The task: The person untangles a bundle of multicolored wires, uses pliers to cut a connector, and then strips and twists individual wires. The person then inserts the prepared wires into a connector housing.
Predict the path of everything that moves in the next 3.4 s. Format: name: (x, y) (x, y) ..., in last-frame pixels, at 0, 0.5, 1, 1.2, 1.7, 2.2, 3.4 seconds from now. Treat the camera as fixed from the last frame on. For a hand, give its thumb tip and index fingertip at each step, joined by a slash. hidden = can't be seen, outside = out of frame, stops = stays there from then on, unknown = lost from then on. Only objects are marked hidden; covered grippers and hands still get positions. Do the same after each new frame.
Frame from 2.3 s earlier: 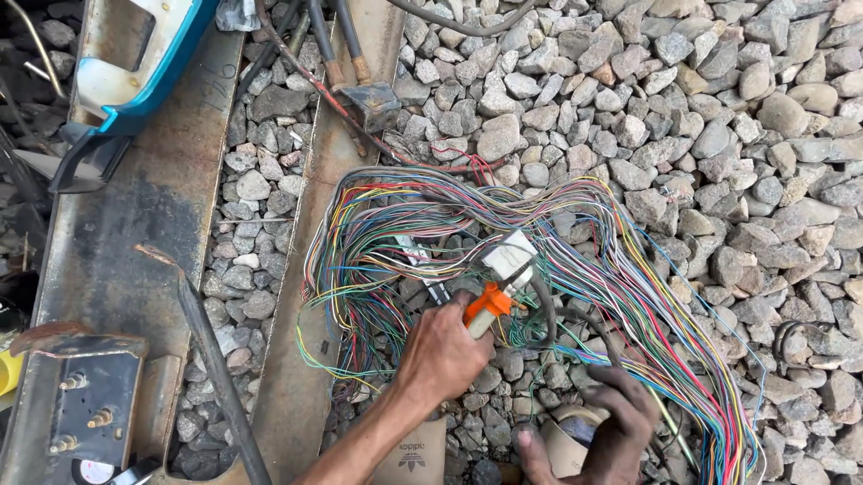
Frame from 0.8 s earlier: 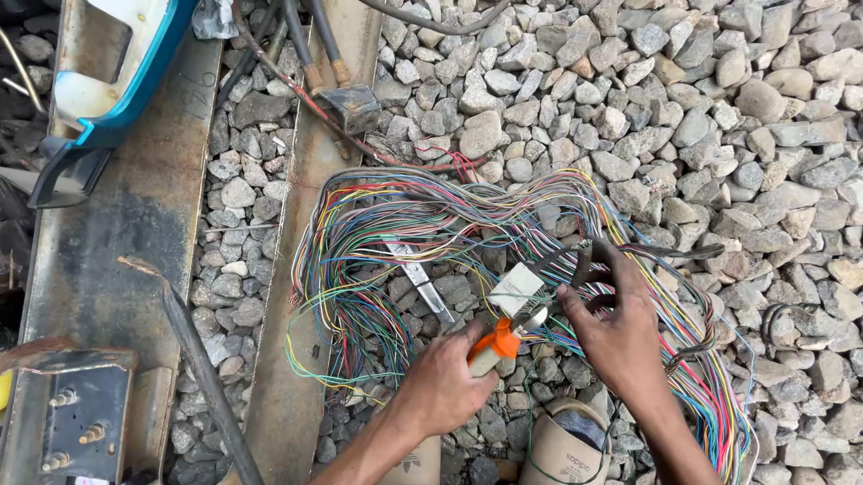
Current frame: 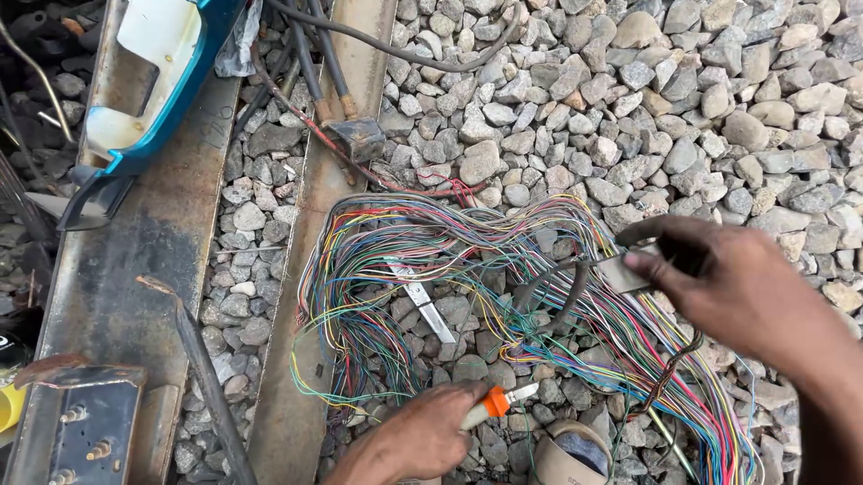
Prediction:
orange-handled cutting pliers: (495, 401) (491, 390) (481, 444) (479, 437) (471, 419) stops
silver utility knife: (421, 299) (421, 299) (421, 299) (421, 299) (421, 299) (421, 299) (439, 319)
multicolored wire harness: (583, 280) (578, 284) (641, 280) (618, 295) (593, 340) (579, 321) (644, 298)
left hand: (452, 433)/(479, 390) (465, 428)/(482, 386) (467, 442)/(484, 407) (528, 407)/(548, 371) (574, 376)/(554, 374) (485, 353)/(494, 329) (410, 342)/(418, 318)
right hand: (636, 243)/(641, 221) (576, 281)/(604, 245) (688, 260)/(698, 256) (648, 285)/(664, 271) (671, 300)/(677, 278) (612, 296)/(587, 285) (664, 308)/(659, 290)

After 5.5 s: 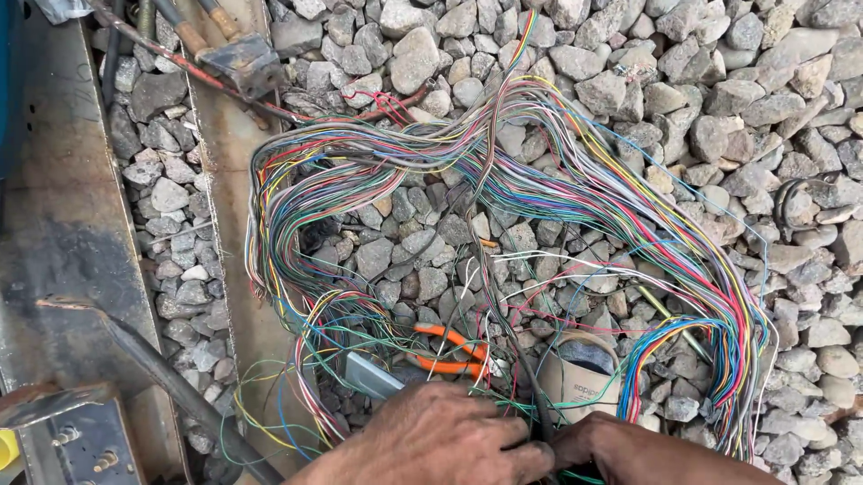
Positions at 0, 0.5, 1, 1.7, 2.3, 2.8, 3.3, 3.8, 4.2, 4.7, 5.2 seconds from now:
silver utility knife: (375, 379) (342, 436) (324, 432) (265, 418) (128, 389) (251, 391) (352, 390) (353, 405) (345, 403) (285, 424) (297, 430)
multicolored wire harness: (546, 424) (541, 409) (553, 408) (582, 440) (563, 412) (567, 406) (567, 415) (569, 424) (564, 423) (588, 420) (571, 410)
left hand: (511, 473)/(527, 459) (488, 458)/(468, 438) (503, 457)/(467, 360) (544, 441)/(543, 393) (387, 406)/(390, 348) (494, 434)/(491, 412) (515, 449)/(525, 419) (520, 466)/(515, 433) (509, 458)/(514, 423) (450, 438)/(462, 389) (500, 432)/(496, 397)

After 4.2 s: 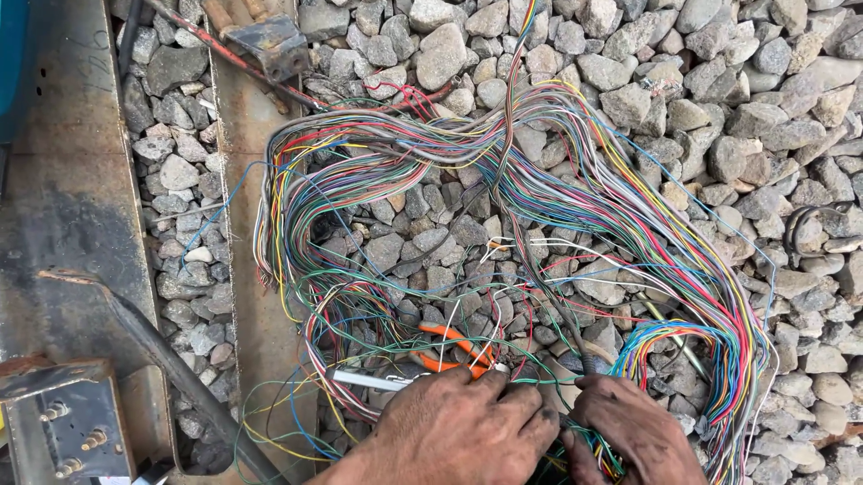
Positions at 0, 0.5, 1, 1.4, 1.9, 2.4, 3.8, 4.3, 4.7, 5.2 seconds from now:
silver utility knife: (372, 380) (314, 396) (338, 396) (344, 391) (354, 388) (347, 399) (325, 396) (331, 399) (327, 401) (307, 407)
multicolored wire harness: (577, 418) (603, 415) (589, 403) (589, 407) (584, 419) (579, 425) (577, 417) (564, 414) (565, 416) (568, 421)
left hand: (524, 447)/(530, 414) (466, 425)/(480, 378) (520, 420)/(518, 385) (528, 432)/(537, 390) (524, 449)/(536, 407) (515, 452)/(528, 421) (493, 434)/(504, 395) (498, 446)/(509, 408) (499, 444)/(507, 399) (473, 435)/(477, 389)
right hand: (570, 440)/(575, 420) (602, 430)/(609, 417) (578, 420)/(582, 376) (585, 427)/(582, 396) (570, 422)/(579, 401) (563, 424)/(580, 413) (559, 426)/(569, 385) (556, 415)/(554, 375) (553, 415)/(553, 377) (571, 430)/(577, 391)

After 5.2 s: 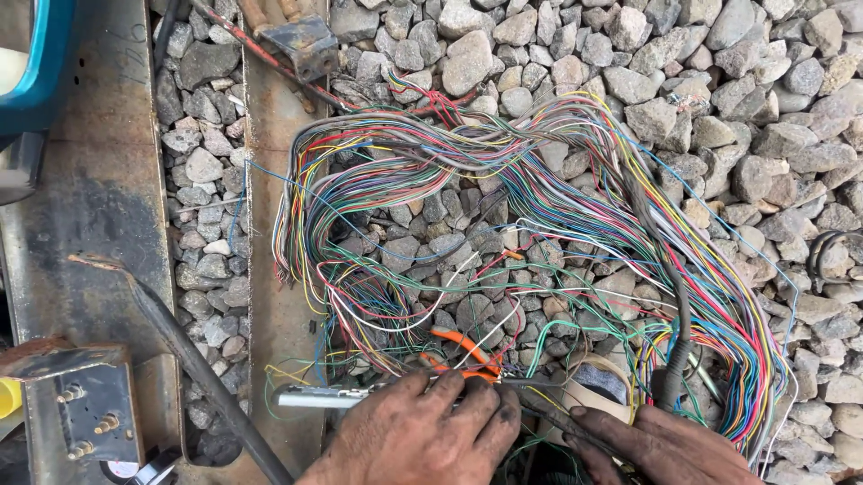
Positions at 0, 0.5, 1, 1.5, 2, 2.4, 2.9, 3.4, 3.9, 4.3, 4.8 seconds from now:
silver utility knife: (326, 397) (302, 390) (346, 357) (363, 344) (386, 336) (382, 340) (354, 342) (323, 327) (348, 329) (330, 326) (305, 347)
multicolored wire harness: (583, 428) (598, 418) (594, 403) (591, 402) (571, 393) (552, 383) (557, 368) (570, 359) (567, 358) (563, 361) (570, 365)
left hand: (487, 435)/(493, 391) (476, 420)/(487, 370) (508, 426)/(537, 376) (515, 425)/(530, 373) (499, 443)/(518, 426) (513, 435)/(531, 405) (530, 386)/(494, 308) (511, 392)/(511, 357) (521, 390)/(519, 362) (502, 385)/(508, 351) (493, 391)/(493, 358)
right hand: (582, 439)/(592, 400) (612, 433)/(626, 406) (572, 408)/(592, 382) (558, 404)/(574, 378) (566, 396)/(557, 377) (562, 360)/(564, 375) (574, 348)/(575, 345) (554, 375)/(564, 337) (552, 375)/(553, 341) (557, 381)/(560, 346) (563, 384)/(573, 348)

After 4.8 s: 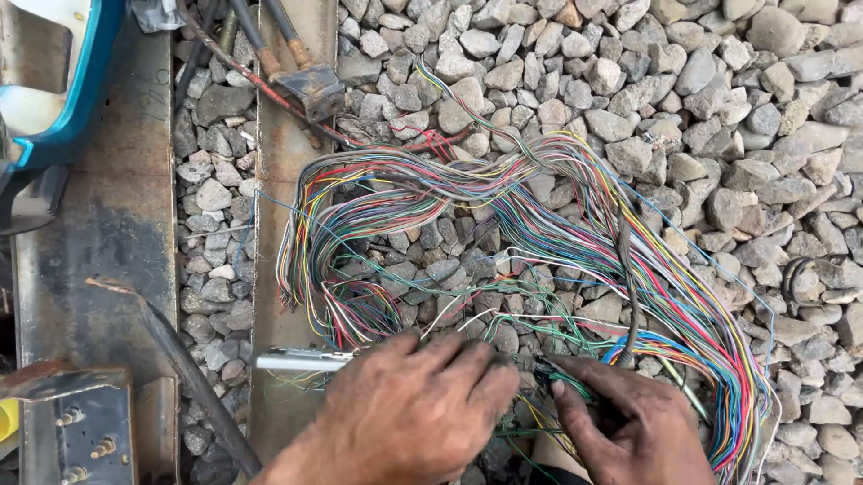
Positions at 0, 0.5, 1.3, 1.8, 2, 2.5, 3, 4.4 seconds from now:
silver utility knife: (307, 361) (341, 363) (341, 366) (296, 368) (353, 350) (360, 357) (367, 368) (470, 429)
multicolored wire harness: (558, 377) (552, 378) (553, 379) (569, 376) (554, 366) (547, 374) (553, 371) (541, 378)
left hand: (485, 400)/(485, 369) (510, 412)/(503, 385) (511, 411)/(508, 379) (474, 380)/(471, 335) (503, 383)/(521, 336) (511, 396)/(522, 346) (512, 411)/(513, 366) (496, 382)/(493, 402)
right hand: (553, 398)/(562, 362) (546, 405)/(547, 362) (547, 406)/(549, 364) (560, 381)/(566, 342) (555, 383)/(559, 335) (557, 363)/(566, 371) (564, 348)/(563, 358) (564, 379)/(537, 354)

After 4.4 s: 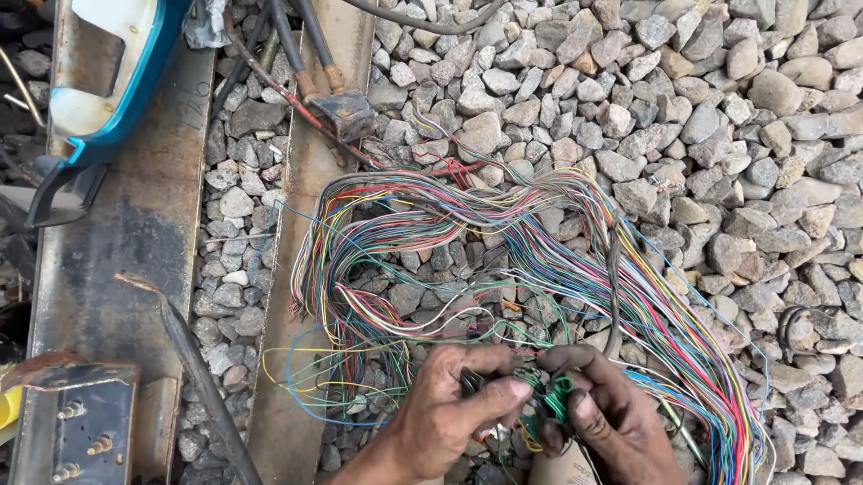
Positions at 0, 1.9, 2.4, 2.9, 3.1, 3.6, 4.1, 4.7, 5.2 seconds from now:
silver utility knife: (488, 434) hidden hidden hidden hidden (259, 321) (67, 259) (221, 304) (327, 335)
multicolored wire harness: (553, 393) (549, 369) (590, 394) (571, 349) (572, 352) (609, 402) (582, 386) (607, 370) (599, 374)
strip of black tape wrapping: hidden hidden (559, 391) (527, 366) (542, 359) (406, 279) (186, 204) (151, 122) hidden
left hand: (516, 389)/(510, 411) (579, 464)/(559, 451) (524, 402)/(506, 401) (548, 372)/(538, 361) (586, 389)/(548, 344) (391, 312)/(399, 278) (160, 210)/(150, 207) (134, 146)/(141, 110) (482, 369)/(494, 307)

